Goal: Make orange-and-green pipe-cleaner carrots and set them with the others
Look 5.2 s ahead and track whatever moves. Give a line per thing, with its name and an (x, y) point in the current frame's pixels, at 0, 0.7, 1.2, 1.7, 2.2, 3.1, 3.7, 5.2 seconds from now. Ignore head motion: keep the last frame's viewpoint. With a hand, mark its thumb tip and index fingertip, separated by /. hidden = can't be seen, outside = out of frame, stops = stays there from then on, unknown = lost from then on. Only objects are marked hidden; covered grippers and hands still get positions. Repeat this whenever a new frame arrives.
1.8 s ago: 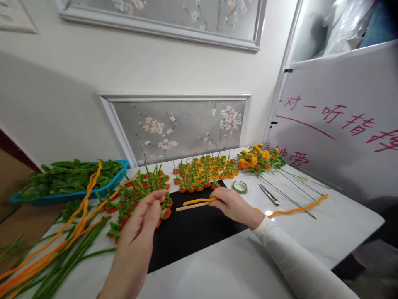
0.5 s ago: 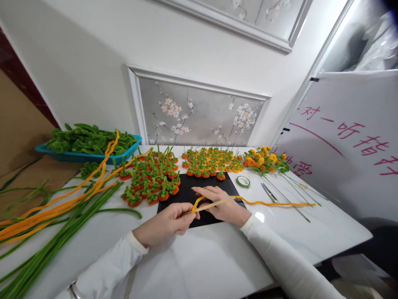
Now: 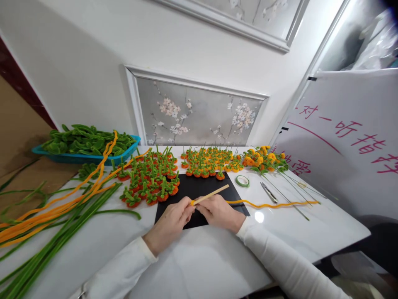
orange pipe cleaner: (245, 201) (245, 204) (244, 197) (245, 195) (246, 208) (200, 196) (236, 193) (196, 196)
wooden stick: (206, 197) (199, 195) (194, 209) (208, 216) (207, 196) (213, 199) (198, 183) (200, 185)
left hand: (195, 206)/(188, 217) (190, 203)/(189, 213) (189, 211)/(189, 221) (193, 211)/(193, 220) (189, 202)/(195, 195) (196, 197)/(201, 202) (186, 190)/(192, 186) (188, 193)/(192, 186)
right hand: (197, 207)/(197, 212) (196, 209)/(199, 210) (199, 204)/(196, 206) (200, 203)/(200, 205) (199, 213)/(202, 221) (203, 193)/(202, 197) (199, 204)/(203, 207) (201, 204)/(204, 207)

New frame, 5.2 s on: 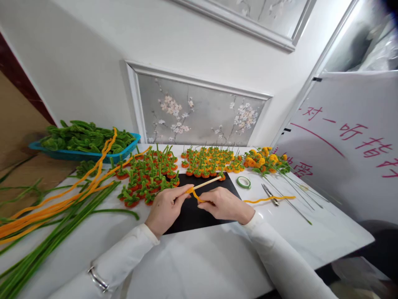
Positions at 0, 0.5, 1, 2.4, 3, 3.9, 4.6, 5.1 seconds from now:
wooden stick: (201, 185) (206, 191) (212, 197) (211, 195) (201, 189) (203, 200) (201, 201) (200, 202)
left hand: (188, 194)/(193, 186) (190, 197)/(198, 195) (194, 199)/(201, 197) (193, 198)/(203, 195) (186, 194)/(193, 189) (195, 205)/(201, 205) (192, 205)/(192, 216) (198, 212)/(199, 204)
right hand: (201, 205)/(205, 208) (200, 197)/(200, 197) (203, 196)/(206, 203) (208, 194)/(211, 203) (203, 202)/(208, 206) (202, 190)/(203, 194) (198, 193)/(199, 197) (198, 193)/(199, 197)

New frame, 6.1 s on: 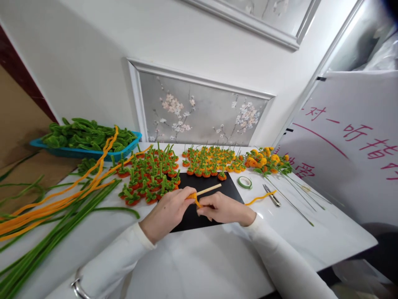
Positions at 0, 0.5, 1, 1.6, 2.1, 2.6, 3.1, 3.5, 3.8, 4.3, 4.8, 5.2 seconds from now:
wooden stick: (200, 193) (203, 199) (206, 206) (194, 192) (204, 211) (206, 210) (199, 192) (198, 191) (200, 192) (205, 203) (207, 199) (196, 192)
left hand: (191, 198)/(198, 198) (189, 201)/(195, 201) (196, 207)/(202, 201) (186, 196)/(192, 195) (194, 210)/(196, 216) (202, 210)/(198, 213) (193, 196)/(197, 193) (191, 194)/(197, 188) (194, 196)/(199, 191) (197, 204)/(196, 202) (196, 203)/(204, 196) (189, 197)/(195, 188)
right hand: (200, 210)/(205, 219) (199, 202)/(199, 205) (204, 199)/(209, 206) (199, 213)/(207, 218) (203, 195)/(199, 197) (205, 192)/(206, 196) (202, 207)/(207, 214) (202, 205)/(205, 212) (204, 200)/(201, 199) (203, 194)/(207, 198) (206, 200)/(211, 209) (200, 207)/(203, 214)

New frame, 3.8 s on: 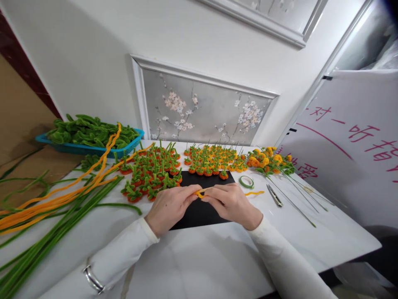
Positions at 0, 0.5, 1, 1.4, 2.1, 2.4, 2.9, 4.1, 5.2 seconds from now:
wooden stick: (202, 190) (206, 201) (208, 198) (198, 190) (200, 198) (205, 204) (203, 193) (205, 202) (196, 190)
left hand: (196, 194)/(201, 189) (198, 202)/(198, 200) (198, 201)/(206, 194) (191, 195)/(197, 186) (193, 203)/(195, 210) (196, 205)/(199, 208) (195, 198)/(202, 187) (201, 204)/(199, 205) (194, 194)/(197, 191)
right hand: (205, 198)/(203, 197) (205, 192)/(209, 196) (208, 199)/(213, 207) (202, 205)/(204, 212) (202, 197)/(200, 198) (206, 193)/(206, 198) (207, 201)/(204, 207) (205, 194)/(209, 202) (207, 203)/(203, 209)

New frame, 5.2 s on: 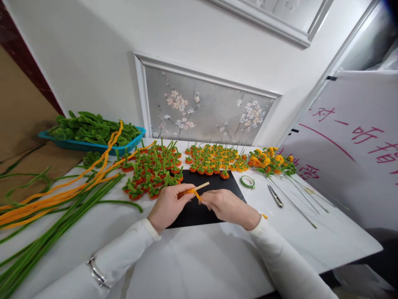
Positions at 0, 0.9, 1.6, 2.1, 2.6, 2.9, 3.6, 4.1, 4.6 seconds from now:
wooden stick: (197, 189) (201, 198) (201, 190) (195, 186) (205, 200) (199, 186) (195, 183) (194, 181) (201, 196)
left hand: (195, 192)/(198, 190) (197, 200)/(199, 202) (197, 194)/(199, 183) (192, 191)/(197, 189) (198, 201)/(204, 203) (194, 192)/(197, 180) (196, 187)/(197, 193) (193, 185)/(197, 190) (197, 199)/(202, 203)
right hand: (207, 202)/(204, 208) (203, 192)/(200, 193) (204, 192)/(209, 203) (204, 196)/(201, 200) (206, 187)/(204, 191) (202, 197)/(206, 205) (202, 198)/(199, 200) (204, 197)/(203, 200) (204, 191)/(200, 193)

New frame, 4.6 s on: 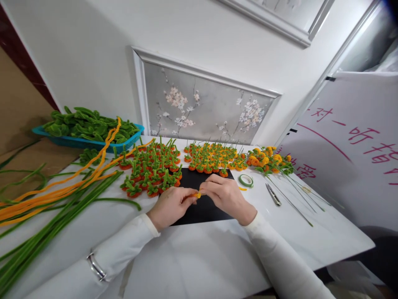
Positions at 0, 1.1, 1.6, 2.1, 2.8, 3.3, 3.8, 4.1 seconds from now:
orange pipe cleaner: (198, 195) (193, 186) (200, 196) (198, 195) (194, 189) (200, 196) (199, 194) (197, 194)
wooden stick: (200, 194) (195, 181) (203, 195) (203, 195) (196, 186) (205, 195) (205, 192) (206, 191)
left hand: (196, 197)/(201, 201) (192, 186)/(197, 185) (198, 199)/(203, 199) (199, 197)/(203, 197) (191, 190)/(197, 185) (201, 199)/(205, 199) (199, 196)/(204, 193) (200, 198)/(206, 185)
right hand: (203, 189)/(199, 191) (203, 196)/(207, 202) (206, 188)/(202, 189) (206, 191)/(206, 197) (202, 199)/(205, 203) (206, 185)/(202, 186) (207, 186)/(204, 190) (207, 192)/(208, 199)

